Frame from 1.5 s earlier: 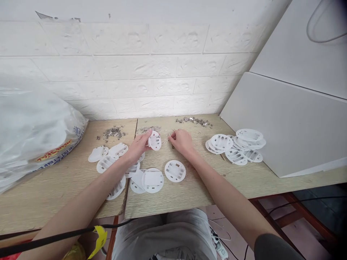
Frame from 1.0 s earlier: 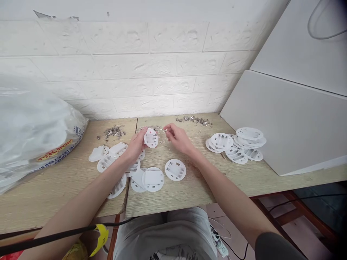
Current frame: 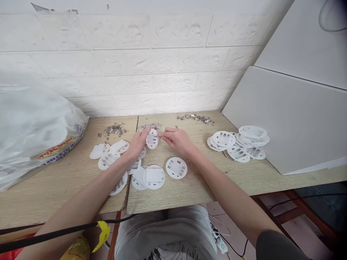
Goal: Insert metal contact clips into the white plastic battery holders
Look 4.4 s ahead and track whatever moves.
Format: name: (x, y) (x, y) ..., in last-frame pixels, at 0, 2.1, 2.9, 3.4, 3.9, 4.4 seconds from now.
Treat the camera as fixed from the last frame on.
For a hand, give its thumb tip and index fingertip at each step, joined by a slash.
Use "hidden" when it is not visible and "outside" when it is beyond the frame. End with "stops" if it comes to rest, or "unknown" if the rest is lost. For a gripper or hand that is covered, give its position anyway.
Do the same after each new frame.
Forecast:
left hand: (151, 126)/(156, 136) (155, 129)/(153, 139) (154, 126)/(160, 134) (155, 127)/(157, 141) (150, 124)/(157, 131) (150, 132)/(150, 131)
right hand: (162, 137)/(160, 139) (161, 138)/(160, 142) (161, 136)/(161, 141) (163, 138)/(161, 141) (167, 133)/(163, 133) (164, 137)/(161, 138)

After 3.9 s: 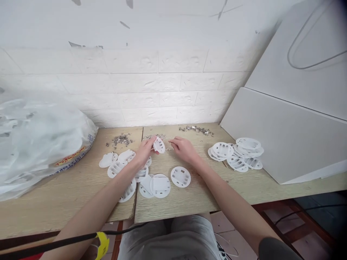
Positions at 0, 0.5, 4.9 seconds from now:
round white plastic battery holder: (159, 145) (155, 148) (162, 163)
left hand: (158, 136)/(163, 142) (157, 143)/(156, 141) (160, 160)/(161, 159)

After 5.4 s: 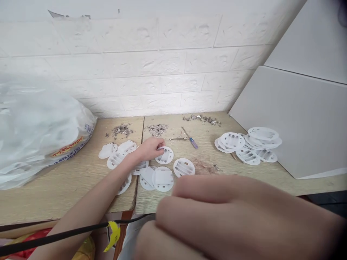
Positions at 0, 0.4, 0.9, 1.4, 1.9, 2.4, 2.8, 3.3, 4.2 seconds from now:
round white plastic battery holder: (164, 155) (163, 155) (162, 154) (163, 151) (161, 139) (163, 135) (174, 125) (182, 127) (212, 132)

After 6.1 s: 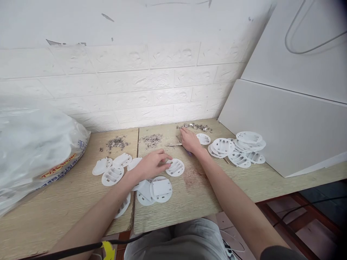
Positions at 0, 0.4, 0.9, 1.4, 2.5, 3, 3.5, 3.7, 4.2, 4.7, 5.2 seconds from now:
round white plastic battery holder: (175, 168) (178, 169) (178, 169) (178, 169) (178, 169) (178, 169) (179, 172) (174, 162) (149, 145) stops
small metal contact clip: hidden hidden hidden (126, 143) (156, 142) (165, 132) (164, 135) (166, 133) (159, 138) (154, 141) (154, 142)
left hand: (171, 164)/(172, 161) (169, 161)/(170, 156) (125, 142)/(127, 141) (129, 142)/(129, 143) (158, 144)/(157, 139) (162, 151)/(162, 150) (174, 169)/(172, 166) (173, 161)/(169, 161) (151, 145)/(152, 143) (151, 141)/(152, 142) (150, 142)/(152, 143)
right hand: (183, 136)/(180, 130) (178, 135)/(176, 131) (176, 136)/(174, 136) (175, 136)/(172, 137) (156, 144)/(157, 143) (164, 134)/(166, 136) (164, 137)/(165, 137) (166, 136)/(167, 135) (161, 139)/(161, 138) (155, 144)/(155, 145) (155, 144)/(155, 146)

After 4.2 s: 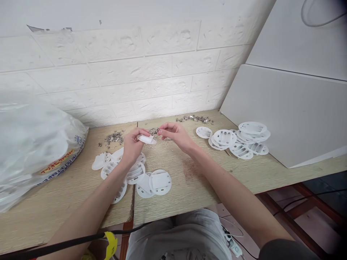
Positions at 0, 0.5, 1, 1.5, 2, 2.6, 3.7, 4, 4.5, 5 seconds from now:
round white plastic battery holder: (146, 139) (144, 138) (145, 139) (144, 140) (147, 141) (152, 138) (156, 140) (156, 141) (155, 144) (154, 145)
small metal contact clip: (157, 131) (151, 135) (151, 136) (150, 137) (150, 136) (159, 128) (157, 132) (157, 133) (156, 136) (155, 135)
left hand: (148, 138)/(150, 136) (148, 134)/(150, 136) (147, 135)/(150, 136) (146, 136)/(150, 138) (149, 137)/(152, 139) (151, 138)/(152, 132) (157, 137)/(156, 133) stops
right hand: (158, 132)/(159, 132) (152, 137)/(152, 138) (153, 137)/(152, 139) (152, 139)/(153, 143) (152, 138)/(151, 142) (160, 129)/(160, 130) (159, 134)/(158, 135) (159, 133)/(158, 135) (157, 137)/(157, 137) (155, 136)/(157, 136)

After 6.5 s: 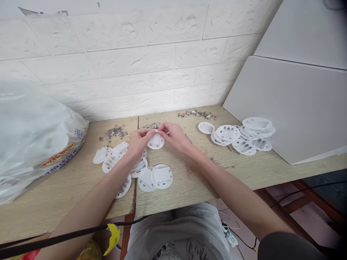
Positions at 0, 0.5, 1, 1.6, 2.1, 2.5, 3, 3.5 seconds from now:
round white plastic battery holder: (156, 139) (157, 143) (157, 139) (156, 140) (157, 131) (152, 131) (154, 139) (155, 141)
left hand: (158, 131)/(157, 131) (158, 134)/(157, 135) (159, 132)/(158, 132) (158, 131)/(156, 132) (156, 128)/(157, 123) (146, 120)/(153, 126) (155, 128)/(157, 136) (155, 130)/(153, 135)
right hand: (159, 131)/(159, 133) (158, 133)/(158, 130) (159, 131)/(160, 128) (157, 131)/(158, 129) (160, 126)/(163, 125) (178, 125)/(180, 128) (179, 130)/(181, 134) (181, 128)/(181, 129)

